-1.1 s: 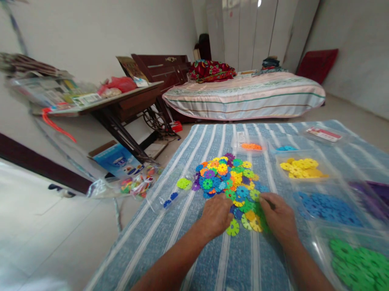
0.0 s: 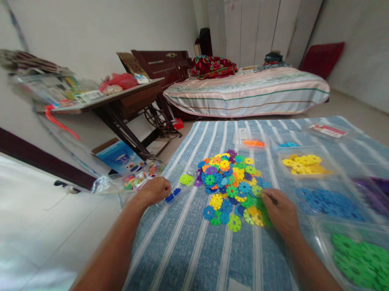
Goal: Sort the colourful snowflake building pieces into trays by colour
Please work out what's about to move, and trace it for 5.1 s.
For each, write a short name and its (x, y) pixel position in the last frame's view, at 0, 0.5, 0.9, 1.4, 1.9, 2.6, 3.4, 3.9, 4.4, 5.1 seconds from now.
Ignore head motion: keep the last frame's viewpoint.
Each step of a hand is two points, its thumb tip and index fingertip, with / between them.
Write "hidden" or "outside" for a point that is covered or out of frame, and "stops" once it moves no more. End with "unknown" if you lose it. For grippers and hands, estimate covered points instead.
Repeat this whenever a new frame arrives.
dark blue snowflake piece: (189, 194) (168, 195) (168, 195) (168, 195) (168, 195) (168, 195) (168, 195) hidden hidden hidden
dark blue snowflake piece: hidden hidden hidden hidden (237, 206) (239, 206) (236, 202) (200, 178) (175, 191) hidden
left hand: (166, 193)/(167, 197) (202, 205)/(203, 211) (222, 221)/(225, 219) (233, 199)/(231, 200) (273, 139)/(271, 141) (238, 211)/(235, 210) (233, 203)/(234, 206) (197, 180)/(198, 185) unknown
right hand: (264, 195)/(261, 194) (264, 194)/(260, 194) (263, 194)/(259, 194) (261, 191)/(256, 192) (261, 190)/(256, 192) (263, 192)/(259, 193) (265, 192)/(261, 189) (266, 193)/(267, 185) stops

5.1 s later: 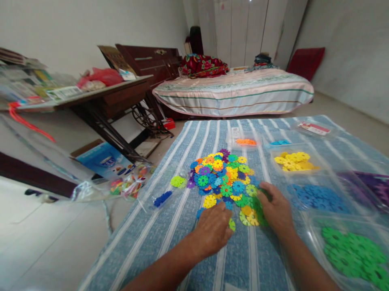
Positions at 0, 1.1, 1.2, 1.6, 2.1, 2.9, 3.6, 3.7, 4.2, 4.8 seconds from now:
lime green snowflake piece: (231, 226) (178, 181) (179, 182) (178, 178) hidden hidden hidden hidden hidden hidden
yellow snowflake piece: hidden hidden hidden (246, 212) (246, 213) (242, 210) (261, 169) (280, 155) hidden hidden
left hand: (230, 231)/(230, 224) (175, 182)/(180, 178) (177, 183)/(183, 179) (176, 179)/(180, 178) (244, 217)/(245, 216) (241, 216)/(243, 212) (263, 173)/(265, 165) (277, 161)/(275, 148) (248, 204)/(248, 207) (250, 214)/(246, 210)

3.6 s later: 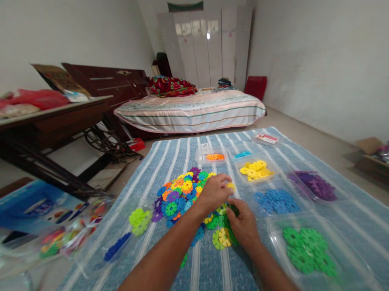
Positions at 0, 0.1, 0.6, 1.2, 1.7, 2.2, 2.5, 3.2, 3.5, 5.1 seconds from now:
blue snowflake piece: (170, 257) (170, 257) (170, 257) (170, 257) (170, 257) (170, 257) (170, 257) (170, 257) (170, 257) (236, 207)
yellow snowflake piece: (231, 186) (244, 169) hidden hidden hidden hidden hidden hidden hidden hidden
yellow snowflake piece: (226, 237) (226, 237) (226, 239) (227, 238) (239, 163) hidden hidden hidden hidden hidden
lime green snowflake piece: (219, 240) (219, 240) (219, 240) (219, 240) (219, 240) (221, 238) (222, 243) (138, 222) hidden hidden
left hand: (231, 192)/(232, 182) (241, 177)/(238, 164) (222, 229)/(222, 231) (224, 240)/(220, 237) (235, 169)/(230, 168) (218, 241)/(219, 234) (221, 247)/(221, 239) (135, 222)/(137, 226) (135, 217)/(137, 218) (235, 207)/(230, 207)

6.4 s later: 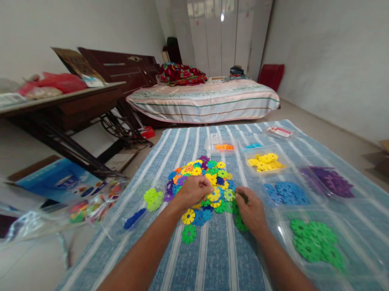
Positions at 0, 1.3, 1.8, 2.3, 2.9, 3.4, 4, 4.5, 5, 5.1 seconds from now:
green snowflake piece: (241, 224) (241, 224) (241, 224) (241, 224) (241, 224) (241, 224) (240, 219) (231, 212) hidden hidden
left hand: (214, 190)/(211, 192) (189, 216)/(184, 218) (243, 161)/(240, 156) (196, 212)/(194, 217) (198, 233)/(193, 232) (247, 203)/(248, 203) (242, 226)/(237, 223) (234, 218)/(229, 219) (245, 222)/(246, 223) (222, 213)/(224, 214)

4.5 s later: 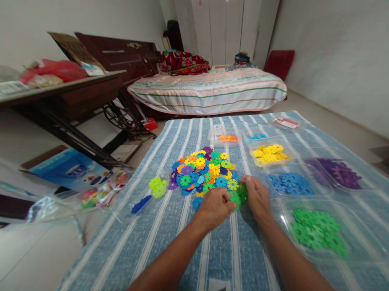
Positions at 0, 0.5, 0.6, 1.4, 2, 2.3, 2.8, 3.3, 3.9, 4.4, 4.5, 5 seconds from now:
blue snowflake piece: (198, 205) (198, 205) (197, 205) (196, 207) (271, 176) hidden hidden hidden hidden hidden hidden hidden
left hand: (237, 205)/(231, 206) (247, 208)/(249, 209) (225, 200)/(227, 201) (198, 211)/(197, 205) (256, 173)/(254, 168) (213, 190)/(213, 194) (202, 211)/(202, 206) (227, 187)/(227, 185) (210, 206)/(206, 207) (214, 197)/(212, 198) (221, 181)/(219, 182) (236, 157)/(237, 159)

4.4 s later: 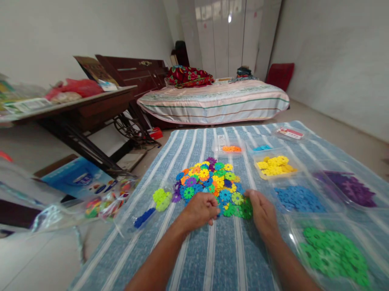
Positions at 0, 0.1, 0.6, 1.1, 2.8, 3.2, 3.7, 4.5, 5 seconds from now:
pile of mixed-colour snowflake pieces: (208, 184) (208, 184) (208, 184) (208, 184) (208, 184) (209, 189) (209, 190) (214, 192) (216, 195)
left hand: (220, 212)/(217, 212) (227, 194)/(225, 195) (242, 169)/(242, 171) (250, 205)/(247, 203) (260, 193)/(256, 187) (203, 188)/(191, 182) (205, 192)/(192, 187) (197, 173)/(189, 172) (216, 201)/(209, 191)
right hand: (252, 192)/(244, 196) (252, 192)/(244, 197) (254, 191)/(245, 193) (260, 192)/(248, 192) unknown

